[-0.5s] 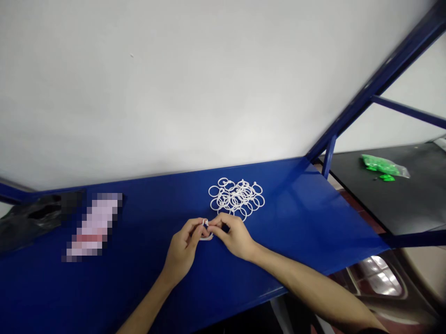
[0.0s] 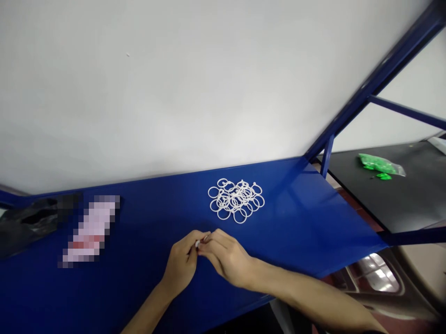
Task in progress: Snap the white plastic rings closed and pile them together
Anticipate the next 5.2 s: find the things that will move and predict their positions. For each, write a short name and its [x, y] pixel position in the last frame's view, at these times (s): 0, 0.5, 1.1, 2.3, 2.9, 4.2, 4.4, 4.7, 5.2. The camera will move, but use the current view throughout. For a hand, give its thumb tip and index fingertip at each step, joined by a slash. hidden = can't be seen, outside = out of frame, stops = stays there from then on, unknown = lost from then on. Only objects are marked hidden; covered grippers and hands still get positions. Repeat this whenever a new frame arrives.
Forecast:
white plastic ring: [201, 244] [207, 239] [208, 245] [226, 179] stops
left hand: [199, 236]/[209, 234] [201, 238]/[207, 233] [206, 234]/[206, 219] [193, 220]/[197, 218] [197, 224]/[198, 216] [197, 224]/[198, 216] [197, 224]/[198, 216] [197, 223]/[199, 216] [207, 231]/[211, 217]
right hand: [205, 248]/[200, 250] [210, 240]/[207, 244] [213, 238]/[205, 241] [244, 169]/[245, 176] [210, 248]/[212, 244] [230, 194]/[234, 180] [228, 198]/[231, 180] [222, 207]/[225, 181] [226, 200]/[232, 177]

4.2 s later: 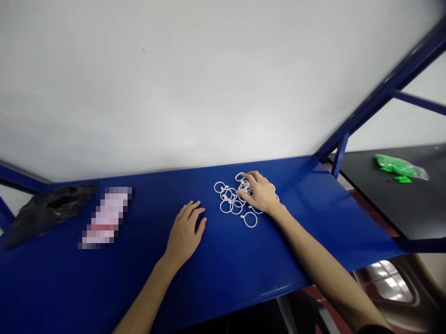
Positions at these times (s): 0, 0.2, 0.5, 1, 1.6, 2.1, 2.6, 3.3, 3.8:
white plastic ring: [226, 206] [226, 206] [226, 206] [217, 213] [215, 221] [216, 218] [214, 217] [230, 218] [228, 217]
white plastic ring: [250, 220] [250, 220] [250, 220] [250, 220] hidden hidden [226, 218] [244, 223] [231, 213]
left hand: [204, 218]/[205, 211] [204, 217]/[205, 211] [204, 217]/[206, 211] [214, 225]/[218, 212] [210, 225]/[216, 227] [216, 227]/[221, 225] [212, 227]/[216, 223] [220, 226]/[225, 218] [221, 226]/[225, 218]
right hand: [237, 191]/[242, 177] [235, 194]/[239, 177] [229, 203]/[233, 177] [233, 197]/[239, 174] [223, 228]/[219, 218] [229, 220]/[219, 214] [226, 226]/[226, 221] [245, 216]/[247, 217] [228, 211]/[232, 211]

